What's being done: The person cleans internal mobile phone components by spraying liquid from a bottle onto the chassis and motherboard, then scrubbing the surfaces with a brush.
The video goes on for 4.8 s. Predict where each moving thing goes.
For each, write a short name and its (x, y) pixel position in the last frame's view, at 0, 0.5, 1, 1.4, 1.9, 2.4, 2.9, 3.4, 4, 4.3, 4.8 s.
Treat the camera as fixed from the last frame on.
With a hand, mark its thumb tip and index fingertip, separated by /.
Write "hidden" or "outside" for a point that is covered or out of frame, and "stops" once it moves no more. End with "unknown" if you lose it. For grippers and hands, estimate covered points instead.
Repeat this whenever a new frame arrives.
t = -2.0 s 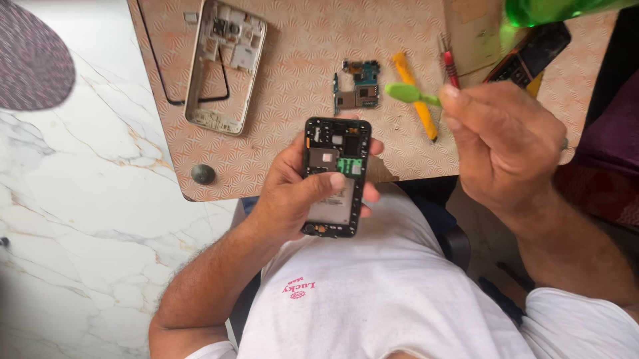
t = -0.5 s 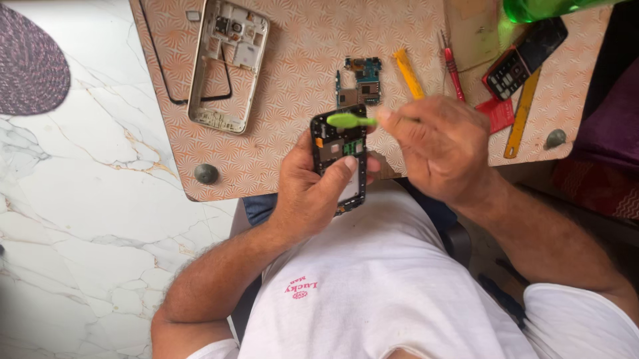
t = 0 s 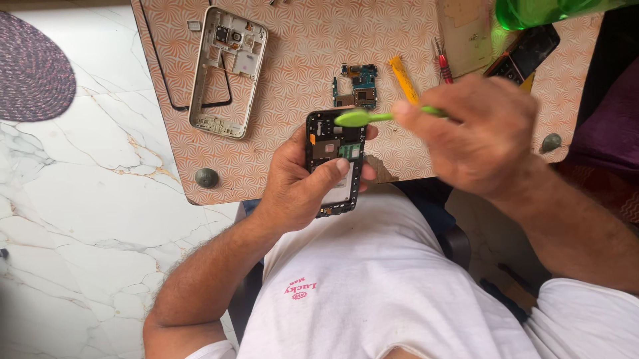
black smartphone chassis: (334, 163) (331, 161) (327, 159) (329, 165) (333, 161) (376, 163) (377, 162) (362, 155) (356, 151) (357, 155) (360, 161)
green toothbrush: (391, 116) (376, 115) (364, 118) (383, 115) (389, 93) (431, 113) (427, 118) (414, 123) (417, 107) (414, 111) (409, 112)
left hand: (343, 163)/(350, 124) (344, 160)/(348, 124) (338, 151)/(341, 118) (337, 155)/(344, 124) (343, 153)/(350, 119) (379, 153)/(399, 130) (383, 157)/(398, 135) (373, 150)/(382, 122) (366, 147)/(375, 116) (367, 146)/(375, 116) (371, 150)/(378, 119)
right hand: (414, 108)/(395, 103) (400, 113)/(381, 109) (394, 113)/(373, 107) (409, 116)/(392, 111) (410, 97)/(400, 91) (437, 128)/(419, 115) (431, 131)/(416, 117) (428, 126)/(419, 110) (429, 113)/(419, 98) (427, 113)/(413, 99) (423, 114)/(411, 104)

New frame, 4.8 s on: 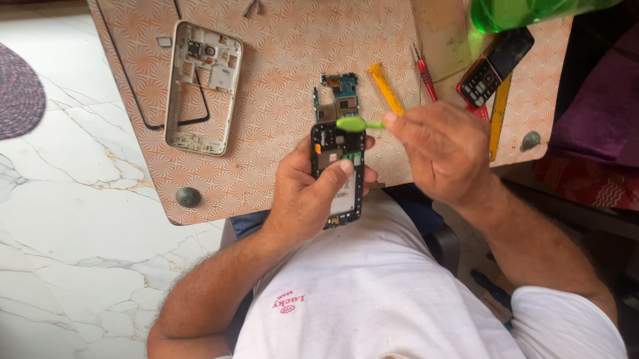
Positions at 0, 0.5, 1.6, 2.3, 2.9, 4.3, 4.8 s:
green toothbrush: (381, 125) (376, 130) (373, 133) (369, 132) (397, 114) (398, 118) (374, 122)
left hand: (347, 163)/(353, 131) (345, 163)/(350, 133) (344, 165)/(350, 135) (340, 164)/(344, 133) (337, 167)/(342, 137) (337, 177)/(341, 132) (337, 174)/(343, 133)
right hand: (396, 125)/(382, 117) (402, 124)/(385, 119) (396, 128)/(381, 120) (393, 128)/(376, 121) (416, 119)/(404, 109) (408, 117)/(401, 108) (397, 122)/(382, 115)

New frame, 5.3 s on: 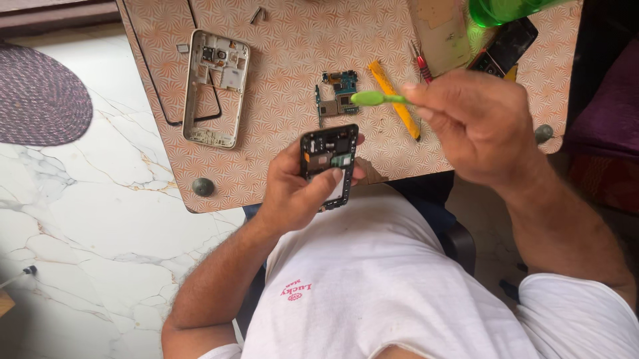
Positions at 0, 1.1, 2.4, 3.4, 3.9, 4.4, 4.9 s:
black smartphone chassis: (327, 168) (302, 158) (311, 163) (321, 162) (321, 162) (332, 144) (321, 127)
green toothbrush: (400, 99) (401, 92) (360, 114) (349, 115) (355, 110) (412, 117) (367, 122)
left hand: (337, 170)/(345, 138) (316, 161)/(314, 124) (318, 163)/(326, 121) (327, 156)/(326, 116) (321, 153)/(323, 110) (343, 171)/(315, 104) (335, 143)/(294, 89)
right hand: (409, 108)/(400, 101) (411, 100)/(403, 83) (374, 114)/(363, 106) (362, 122)/(354, 112) (364, 123)/(359, 110) (418, 119)/(423, 101) (389, 133)/(376, 120)

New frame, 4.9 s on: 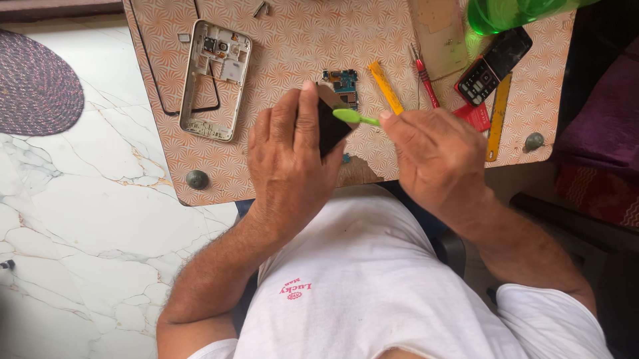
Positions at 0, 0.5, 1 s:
black smartphone chassis: (330, 125) (329, 128) (335, 164)
green toothbrush: (377, 122) (363, 106) (430, 130)
left hand: (342, 142)/(308, 84) (338, 138)/(291, 84) (336, 184)/(348, 122)
right hand: (397, 133)/(387, 120) (384, 117)/(373, 103) (440, 128)/(431, 124)

